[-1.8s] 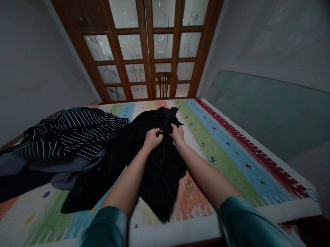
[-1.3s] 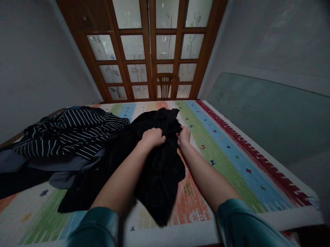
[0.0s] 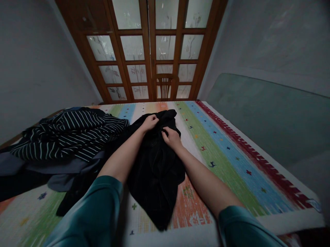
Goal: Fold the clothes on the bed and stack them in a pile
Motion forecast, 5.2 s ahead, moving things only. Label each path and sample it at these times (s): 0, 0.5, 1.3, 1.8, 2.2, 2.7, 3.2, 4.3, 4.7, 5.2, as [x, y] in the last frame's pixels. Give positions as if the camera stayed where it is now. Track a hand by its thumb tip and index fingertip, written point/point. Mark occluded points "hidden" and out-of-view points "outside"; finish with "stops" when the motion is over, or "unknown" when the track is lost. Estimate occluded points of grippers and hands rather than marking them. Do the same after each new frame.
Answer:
left hand: [158, 120]/[157, 123] [161, 127]/[158, 131] [159, 128]/[157, 129] [159, 128]/[157, 129] [160, 128]/[158, 130] [160, 128]/[157, 129] [160, 128]/[157, 130] [159, 128]/[157, 130] [159, 128]/[159, 127] [160, 130]/[161, 126]

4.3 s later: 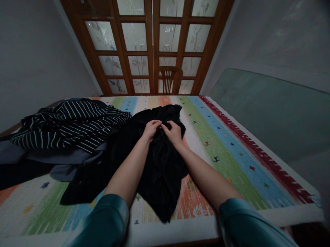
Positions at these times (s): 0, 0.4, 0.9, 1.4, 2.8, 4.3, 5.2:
right hand: [162, 125]/[163, 125] [165, 124]/[167, 123] [165, 123]/[166, 123] [167, 123]/[166, 120] [165, 125]/[164, 125] [172, 124]/[173, 121] [174, 123]/[177, 122]

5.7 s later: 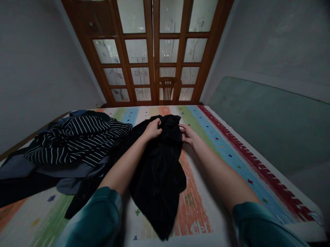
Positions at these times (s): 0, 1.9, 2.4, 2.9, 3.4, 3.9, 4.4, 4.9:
black denim jacket: [159, 162] [161, 159] [174, 147] [150, 151] [151, 151] [154, 152] [157, 147] [161, 138]
left hand: [160, 130]/[161, 126] [133, 121]/[132, 120] [150, 141]/[147, 140] [135, 122]/[130, 123] [144, 154]/[143, 144] [127, 160]/[121, 167] [142, 144]/[146, 141] [142, 138]/[142, 134]

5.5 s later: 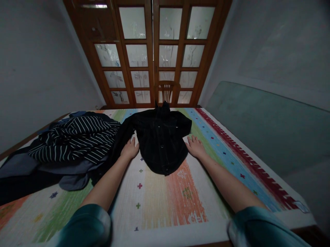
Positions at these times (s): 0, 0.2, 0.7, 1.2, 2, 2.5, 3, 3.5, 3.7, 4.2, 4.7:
black denim jacket: [161, 140] [161, 140] [165, 134] [163, 138] [160, 145] [160, 145] [160, 147] [158, 149] [161, 152] [164, 156] [164, 160]
left hand: [138, 142]/[134, 138] [139, 143]/[134, 138] [153, 138]/[149, 129] unknown

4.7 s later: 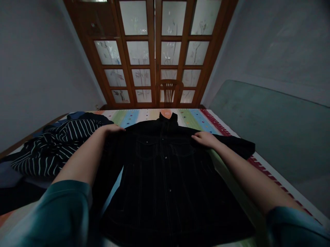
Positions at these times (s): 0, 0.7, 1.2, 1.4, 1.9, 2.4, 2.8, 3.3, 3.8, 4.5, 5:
left hand: [126, 130]/[124, 133] [131, 119]/[128, 115] [156, 138]/[150, 131] [150, 136]/[144, 131] [155, 138]/[150, 131] [157, 145]/[151, 138] [154, 147]/[148, 141] [153, 146]/[147, 140] [153, 147]/[147, 141] [146, 144]/[138, 136] [143, 133]/[134, 133]
right hand: [191, 136]/[194, 140] [181, 119]/[182, 113] [166, 137]/[170, 130] [169, 136]/[174, 130] [173, 134]/[176, 129] [170, 143]/[176, 136] [171, 143]/[175, 136] [199, 138]/[197, 134] [203, 130]/[201, 127] [163, 153]/[160, 150] [176, 146]/[175, 137]

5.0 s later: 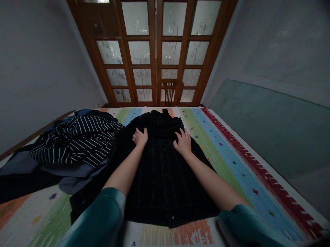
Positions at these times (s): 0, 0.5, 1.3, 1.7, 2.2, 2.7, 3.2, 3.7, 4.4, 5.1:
left hand: [145, 129]/[137, 128] [138, 119]/[140, 116] [134, 138]/[136, 139] [144, 152]/[142, 150] [151, 156]/[150, 153] [155, 155]/[149, 142] [172, 153]/[166, 141] [169, 159]/[163, 146] unknown
right hand: [175, 141]/[174, 133] [174, 141]/[173, 134] [182, 136]/[179, 134] [185, 128]/[186, 131] [184, 127]/[185, 123] [170, 128]/[176, 123] [164, 133]/[167, 127] [164, 131]/[169, 126] [172, 129]/[175, 124] [169, 142]/[168, 137]

